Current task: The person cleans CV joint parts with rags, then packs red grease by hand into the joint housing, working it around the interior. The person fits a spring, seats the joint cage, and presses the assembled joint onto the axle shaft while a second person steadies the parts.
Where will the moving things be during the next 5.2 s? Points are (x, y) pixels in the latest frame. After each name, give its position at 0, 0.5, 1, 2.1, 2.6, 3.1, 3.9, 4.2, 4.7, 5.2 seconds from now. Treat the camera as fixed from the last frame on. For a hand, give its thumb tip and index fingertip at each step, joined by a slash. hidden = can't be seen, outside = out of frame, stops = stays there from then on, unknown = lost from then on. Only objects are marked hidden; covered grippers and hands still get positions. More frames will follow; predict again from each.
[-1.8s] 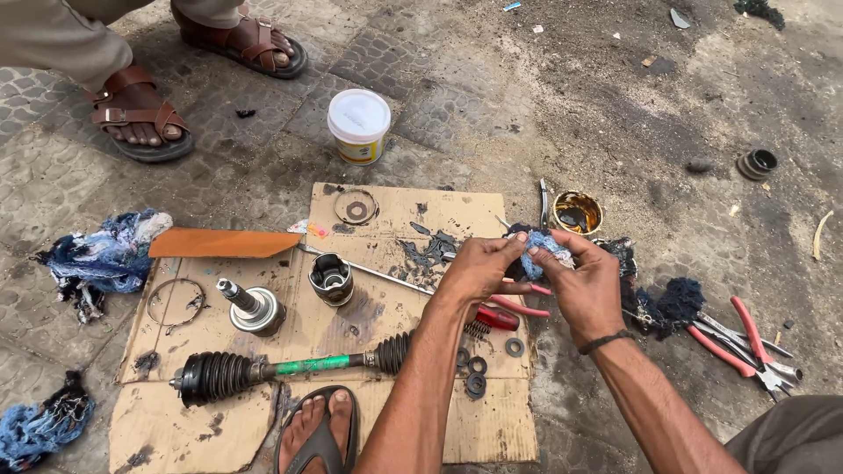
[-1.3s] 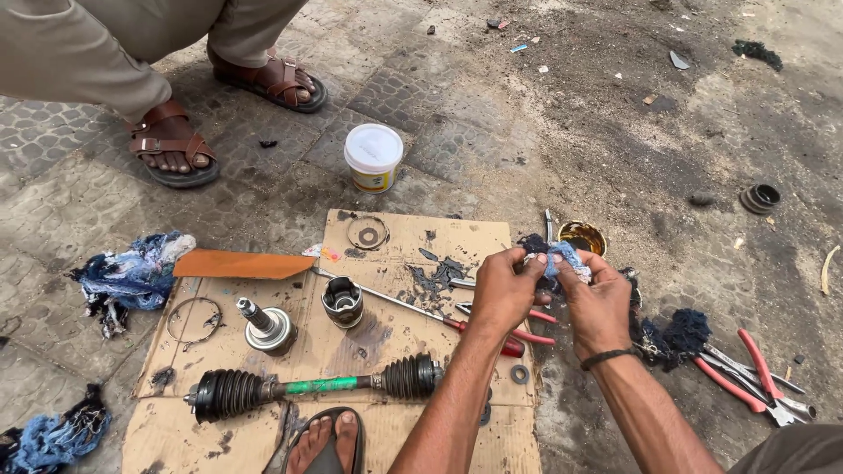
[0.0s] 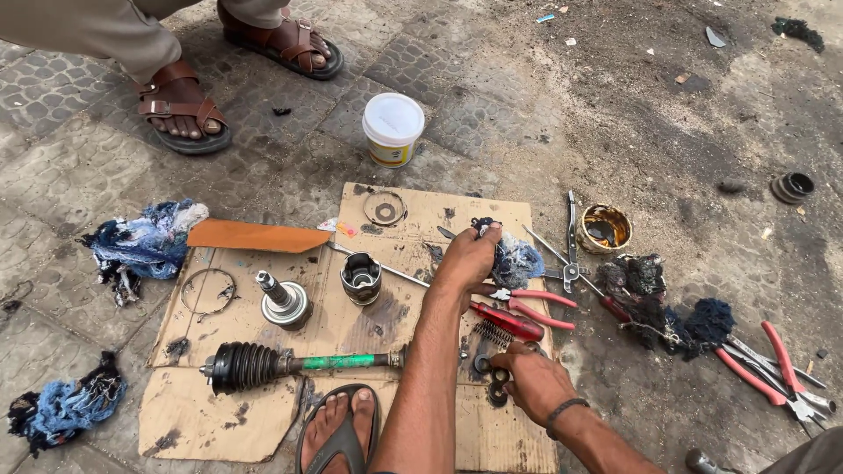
small greasy blue and black rag: (514, 259) (522, 288) (521, 287) (538, 269) (547, 255) (519, 268) (485, 272) (494, 295) (485, 290) (510, 284)
small steel ring washer: (482, 365) (482, 365) (482, 365) (482, 365) (482, 365) (482, 365) (482, 365) (473, 363) (512, 305) hidden
left hand: (493, 224)/(474, 231) (509, 295)/(495, 273) (517, 269)/(527, 276) (517, 254)/(520, 260) (534, 222)/(530, 236) (515, 227)/(499, 251) (488, 252)/(475, 269) (482, 285)/(476, 275) (474, 280)/(477, 284) (503, 278)/(509, 268)
right hand: (508, 391)/(491, 361) (494, 388)/(502, 376) (544, 285)/(549, 283) (538, 257)/(537, 251) (547, 247)/(549, 232) (529, 269)/(525, 258) (505, 348)/(508, 328) (491, 374)/(476, 363) (509, 315)/(512, 311) (519, 305)/(521, 266)

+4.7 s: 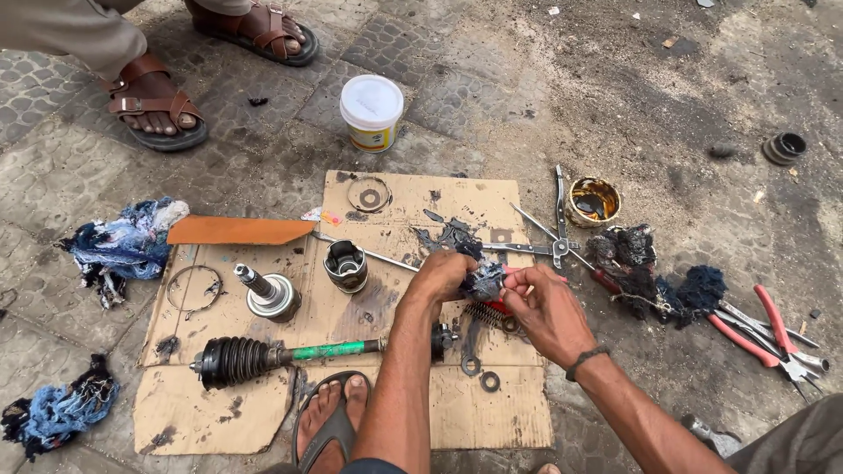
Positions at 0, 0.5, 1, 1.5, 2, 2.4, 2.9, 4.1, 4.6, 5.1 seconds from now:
small greasy blue and black rag: (482, 275) (506, 268) (539, 243) (550, 250) (546, 251) (516, 248) (463, 247) (529, 248) (532, 236) (528, 236)
left hand: (470, 265)/(474, 269) (500, 261)/(506, 250) (528, 243)/(530, 230) (528, 243)/(532, 231) (529, 236)/(543, 232) (503, 208)/(501, 223) (440, 212)/(450, 230) (519, 241)/(520, 241) (518, 226)/(515, 227) (518, 192)/(508, 215)
right hand: (507, 299)/(510, 294) (516, 289)/(517, 248) (533, 262)/(537, 228) (578, 232)/(559, 235) (559, 231)/(554, 238) (541, 239)/(538, 246) (505, 333)/(514, 321) (523, 277)/(526, 230) (527, 247)/(527, 221) (550, 225)/(542, 215)

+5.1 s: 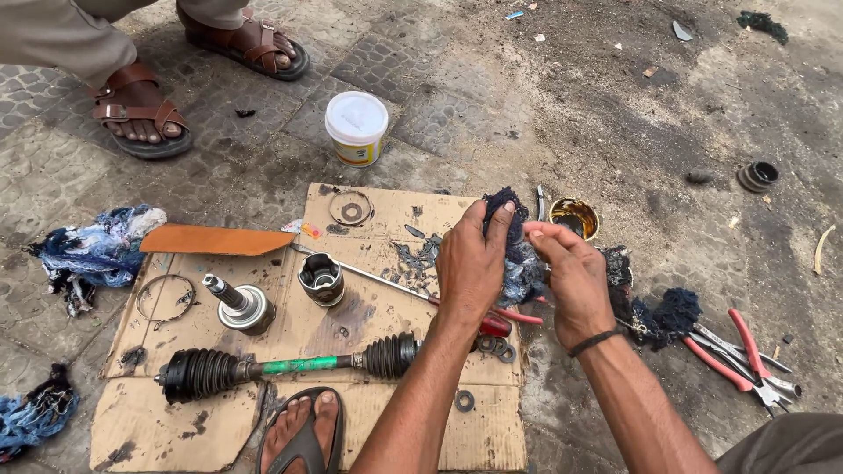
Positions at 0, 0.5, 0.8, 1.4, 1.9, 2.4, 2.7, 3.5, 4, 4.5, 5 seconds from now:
small greasy blue and black rag: (515, 250) (441, 275) (447, 278) (476, 269) (490, 269) (484, 287) (490, 286) (477, 303) (445, 303) (493, 372) hidden
left hand: (507, 206)/(497, 228) (438, 225)/(424, 244) (461, 250)/(433, 255) (463, 247)/(487, 253) (476, 245)/(475, 255) (470, 261)/(458, 258) (473, 256)/(457, 251) (480, 269)/(467, 275) (458, 261)/(436, 274) (475, 267)/(452, 269) (335, 297)/(297, 245)
right hand: (538, 240)/(530, 230) (502, 332)/(504, 323) (468, 387)/(477, 370) (489, 291)/(491, 263) (504, 279)/(507, 258) (483, 286)/(480, 273) (508, 273)/(504, 266) (491, 287)/(483, 299) (476, 337)/(468, 309) (498, 362)/(489, 332) (468, 285)/(468, 251)

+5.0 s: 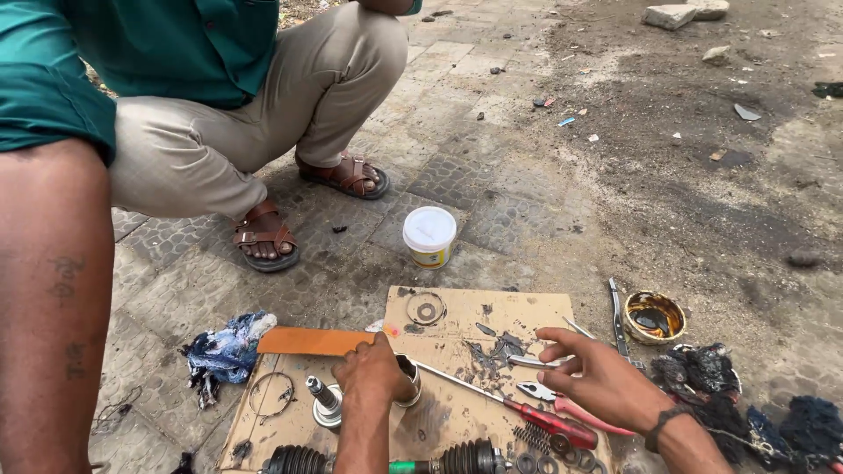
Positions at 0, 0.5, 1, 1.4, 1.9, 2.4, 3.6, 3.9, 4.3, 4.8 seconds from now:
white and yellow grease tub: (429, 244) (429, 244) (447, 238) (574, 268) (580, 281) (580, 281) (537, 275) stops
round white plastic lid: (429, 228) (429, 228) (440, 223) (567, 276) (489, 252) (428, 269) stops
left hand: (415, 388)/(381, 337) (488, 253)/(448, 194) (465, 241)/(436, 197) (574, 309)/(572, 242) (520, 244)/(507, 240) (381, 326)/(413, 286) (431, 382)/(396, 361) (429, 379)/(398, 359) stops
right hand: (543, 379)/(541, 341) (679, 469)/(651, 433) unknown

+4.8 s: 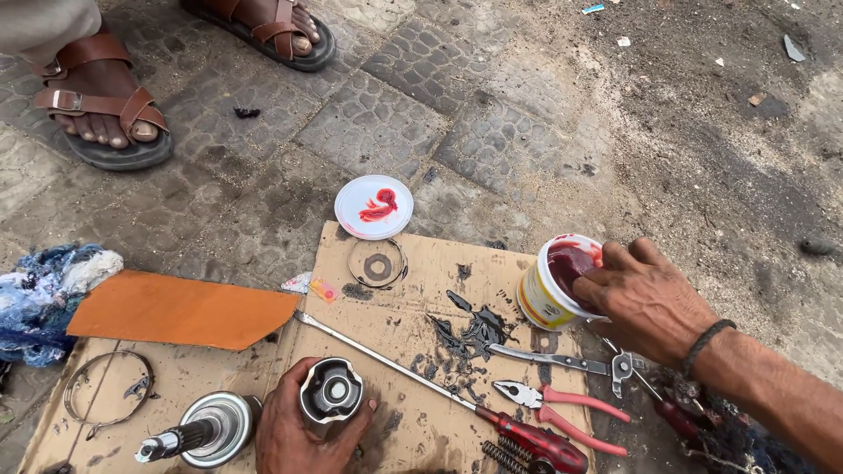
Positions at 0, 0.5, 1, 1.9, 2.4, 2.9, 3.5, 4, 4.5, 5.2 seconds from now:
hollow steel CV joint housing: (331, 392) (356, 379) (352, 377) (358, 397) (359, 387) (343, 390) (346, 383) (348, 389) (351, 387) (350, 373)
white and yellow grease tub: (565, 282) (568, 304) (568, 304) (568, 304) (568, 304) (568, 304) (558, 286) (554, 283) (564, 299) (564, 299)
left hand: (369, 404)/(317, 357) (380, 406)/(335, 345) (379, 399)/(334, 341) (374, 418)/(339, 354) (361, 409)/(335, 356) (375, 409)/(331, 351) (378, 399)/(332, 345) (376, 404)/(327, 347) (378, 403)/(334, 349) (358, 390)/(325, 343)
right hand: (583, 334)/(582, 298) (591, 422)/(541, 360) (369, 440)/(375, 358) (393, 473)/(357, 419) outside/(344, 424) (426, 452)/(402, 400) (556, 332)/(536, 291) (562, 331)/(555, 308) (538, 381)/(525, 322) (369, 448)/(370, 361)

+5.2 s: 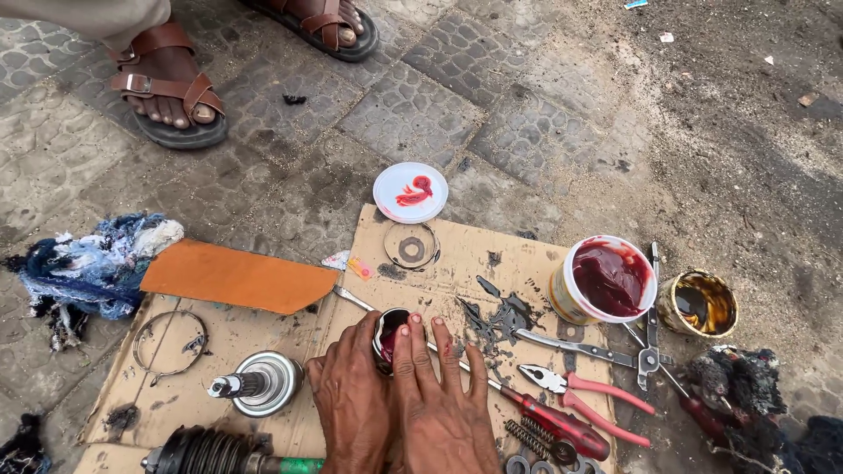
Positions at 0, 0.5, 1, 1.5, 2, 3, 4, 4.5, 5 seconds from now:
hollow steel CV joint housing: (394, 338) (400, 339) (390, 344) (514, 284) (720, 407) (704, 432) (717, 417) (694, 392) (664, 410)
left hand: (399, 355)/(371, 311) (396, 361)/(368, 313) (384, 363)/(367, 317) (552, 341)/(514, 267) outside/(702, 369) outside/(667, 384) outside/(708, 361) (710, 457)/(669, 341) (691, 463)/(673, 361)
right hand: (409, 408)/(413, 328) (409, 428)/(404, 335) (411, 454)/(397, 359) (688, 440)/(636, 341) (642, 348)/(617, 309) (657, 389)/(680, 342) outside/(837, 398) outside/(771, 397) outside/(701, 413)

